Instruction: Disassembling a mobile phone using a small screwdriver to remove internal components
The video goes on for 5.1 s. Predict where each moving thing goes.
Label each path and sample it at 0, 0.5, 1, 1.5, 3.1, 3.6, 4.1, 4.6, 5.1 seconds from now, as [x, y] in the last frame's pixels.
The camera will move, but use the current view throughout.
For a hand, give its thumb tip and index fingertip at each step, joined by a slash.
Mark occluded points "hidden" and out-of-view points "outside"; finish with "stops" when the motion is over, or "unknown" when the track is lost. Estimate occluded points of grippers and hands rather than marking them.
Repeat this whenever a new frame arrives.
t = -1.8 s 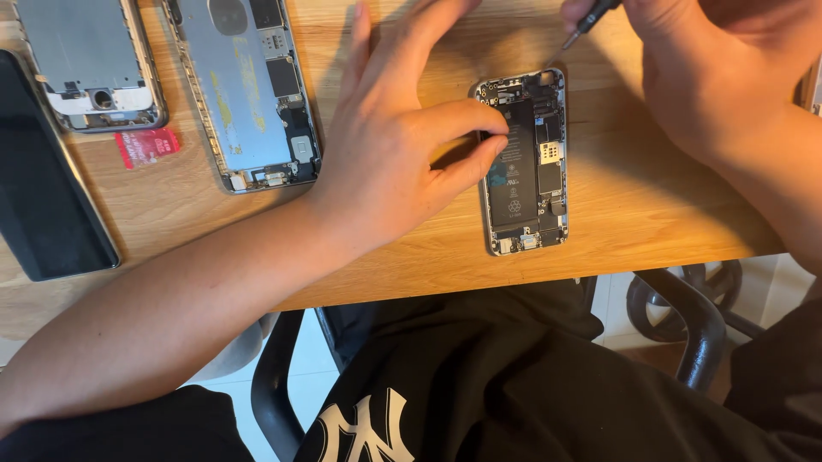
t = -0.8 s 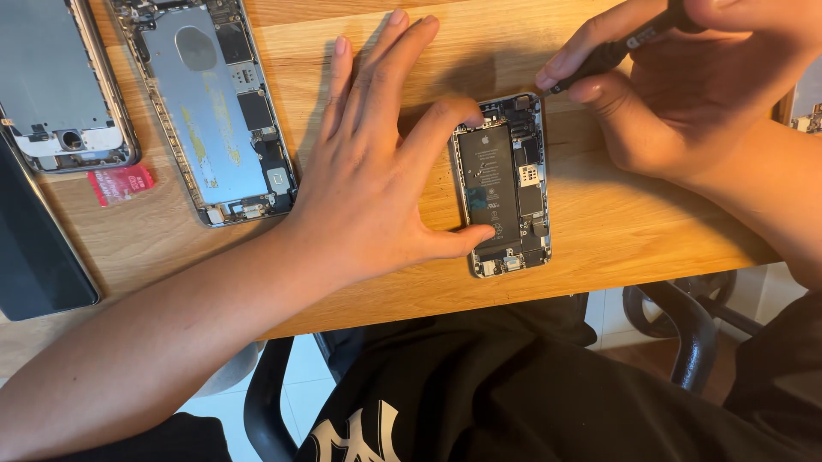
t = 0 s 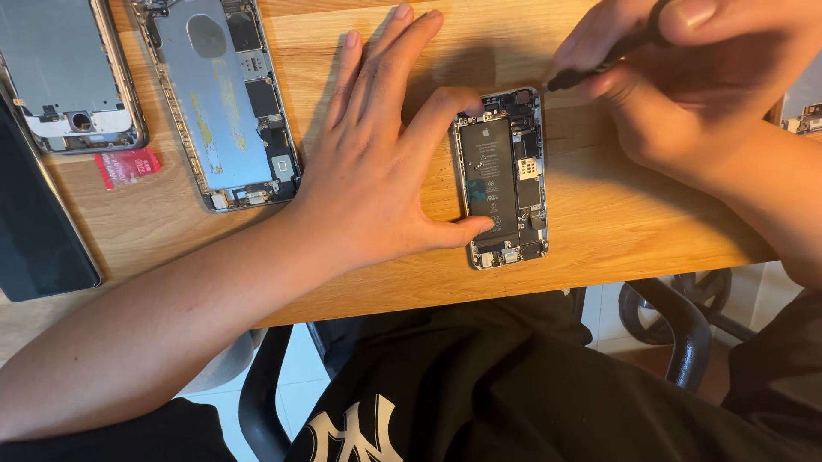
small black precision screwdriver: [611, 55] [609, 50] [610, 53] [608, 47] hidden [576, 39] [580, 44] [569, 73] [601, 49]
left hand: [488, 231]/[470, 107] [488, 232]/[468, 103] [488, 228]/[464, 100] [488, 232]/[465, 93] [492, 227]/[462, 91] [491, 226]/[462, 91] [496, 194]/[468, 99] [500, 154]/[490, 153] [489, 152]/[483, 158]
right hand: [605, 71]/[684, 24] [590, 86]/[683, 20] [594, 71]/[687, 19] [568, 115]/[690, 14] unknown

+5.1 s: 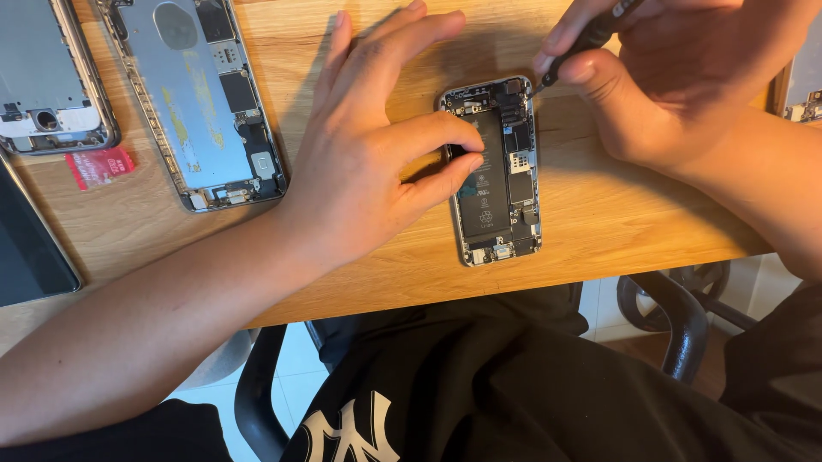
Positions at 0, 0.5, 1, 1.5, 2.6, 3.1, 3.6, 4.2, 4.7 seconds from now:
small black precision screwdriver: [593, 33] [595, 67] [602, 55] [594, 54] [600, 46] [584, 37] [585, 31] [581, 61] [595, 64]
opened phone with black battery: [492, 171] [493, 170] [495, 171] [492, 167] [492, 164] [492, 165] [479, 141] stops
left hand: [479, 146]/[472, 152] [486, 221]/[471, 106] [488, 219]/[474, 97] [482, 219]/[475, 84] [481, 206]/[474, 84] [479, 206]/[471, 86] [472, 185]/[454, 57] [499, 135]/[477, 133] [470, 118]/[465, 118]
right hand: [572, 56]/outside [561, 99]/[644, 30] [560, 108]/[644, 33] [571, 98]/[649, 17] [614, 49]/[680, 5] [566, 72]/outside [599, 28]/outside [584, 75]/outside [584, 76]/[776, 4]

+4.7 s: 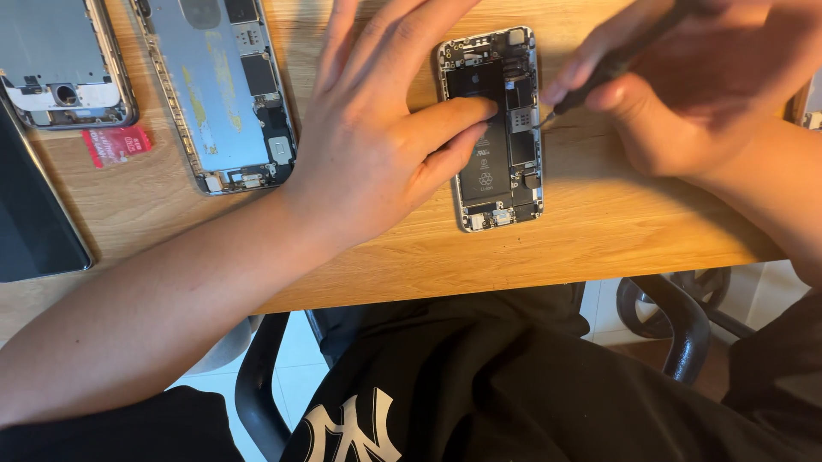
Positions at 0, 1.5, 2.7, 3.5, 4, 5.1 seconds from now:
small black precision screwdriver: [616, 60] [598, 99] [599, 86] [607, 90] [604, 55] [589, 158]
left hand: [485, 111]/[481, 111] [485, 241]/[509, 74] [484, 237]/[509, 73] [487, 238]/[509, 75] [500, 224]/[509, 79] [474, 122]/[474, 116]
right hand: [602, 74]/[809, 1] [594, 126]/[651, 74] [606, 118]/[669, 47] [608, 111]/[670, 66] [602, 65]/outside [554, 184]/[621, 153]

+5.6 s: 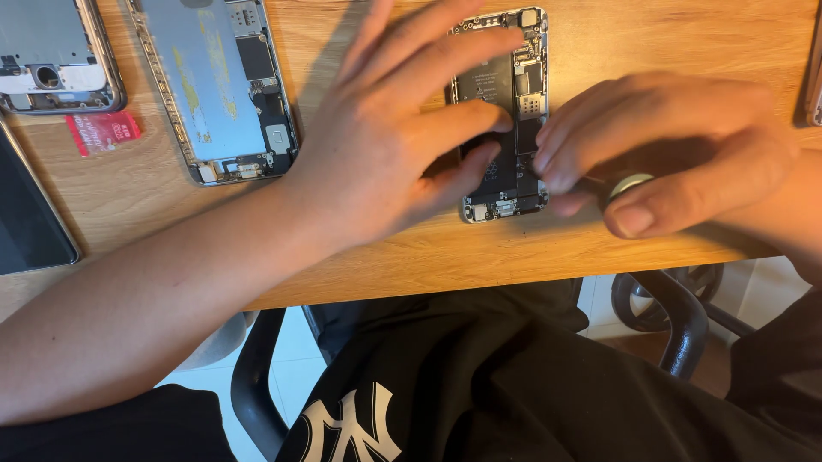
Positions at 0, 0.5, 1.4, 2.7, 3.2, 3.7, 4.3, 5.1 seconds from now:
small black precision screwdriver: [598, 186] [590, 181] [597, 159] [657, 84] [631, 130] [622, 141] [606, 151] [617, 142]
left hand: [500, 140]/[495, 128] [497, 145]/[525, 112] [494, 157]/[518, 122] [513, 122]/[504, 124] [511, 140]/[513, 99] [492, 160]/[534, 113] [492, 160]/[524, 116] [499, 154]/[532, 117]
right hand: [602, 239]/[606, 217] [617, 216]/[567, 160] [575, 206]/[675, 155] [617, 107]/[605, 103] [665, 140]/[571, 142] [583, 189]/[677, 152] [573, 178]/[649, 160] [620, 119]/[648, 145]

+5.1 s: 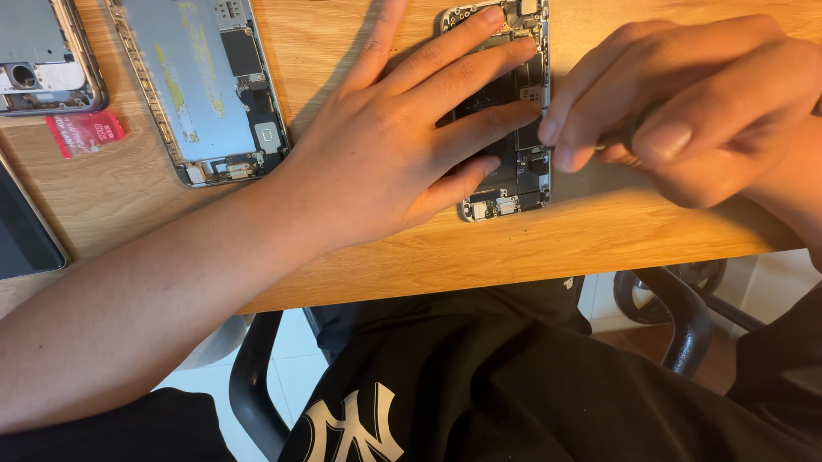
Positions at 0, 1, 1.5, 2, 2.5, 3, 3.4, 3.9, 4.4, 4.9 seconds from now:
small black precision screwdriver: [616, 139] [595, 93] [601, 59] [604, 169] [577, 188] [585, 216] [592, 225] [583, 208] [578, 213] [595, 172]
left hand: [495, 152]/[528, 114] [495, 157]/[530, 111] [517, 134]/[499, 129] [476, 102]/[472, 113] [495, 178]/[527, 79] [497, 194]/[532, 76] [501, 195]/[535, 74] [502, 199]/[532, 75] [501, 191]/[534, 76] [497, 199]/[529, 79]
right hand: [620, 114]/[649, 143] [567, 131]/[636, 35] [564, 63]/[761, 0] [590, 203]/[537, 165] [623, 212]/[518, 195] [625, 252]/[540, 213] [622, 272]/[546, 239] [643, 247]/[562, 190] [638, 259]/[572, 187] [576, 202]/[533, 183]

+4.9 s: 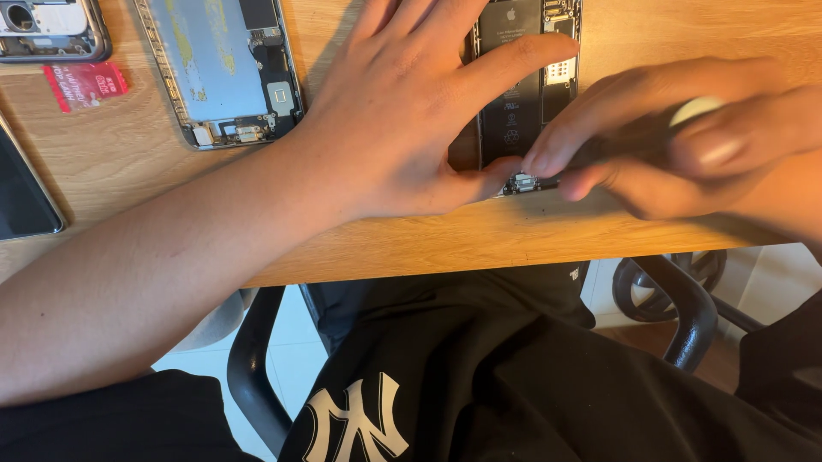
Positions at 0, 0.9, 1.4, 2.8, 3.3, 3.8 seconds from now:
small black precision screwdriver: [627, 144] [662, 113] [612, 176] [634, 171] [626, 160] [623, 175]
left hand: [518, 175]/[562, 44] [529, 69]/[520, 70] [525, 130]/[560, 42] [522, 131]/[551, 42] stops
right hand: [606, 175]/[559, 157] [627, 150]/[578, 146] [670, 207]/[560, 186] [702, 205]/[573, 183] [660, 188]/[561, 176] [673, 209]/[564, 183]

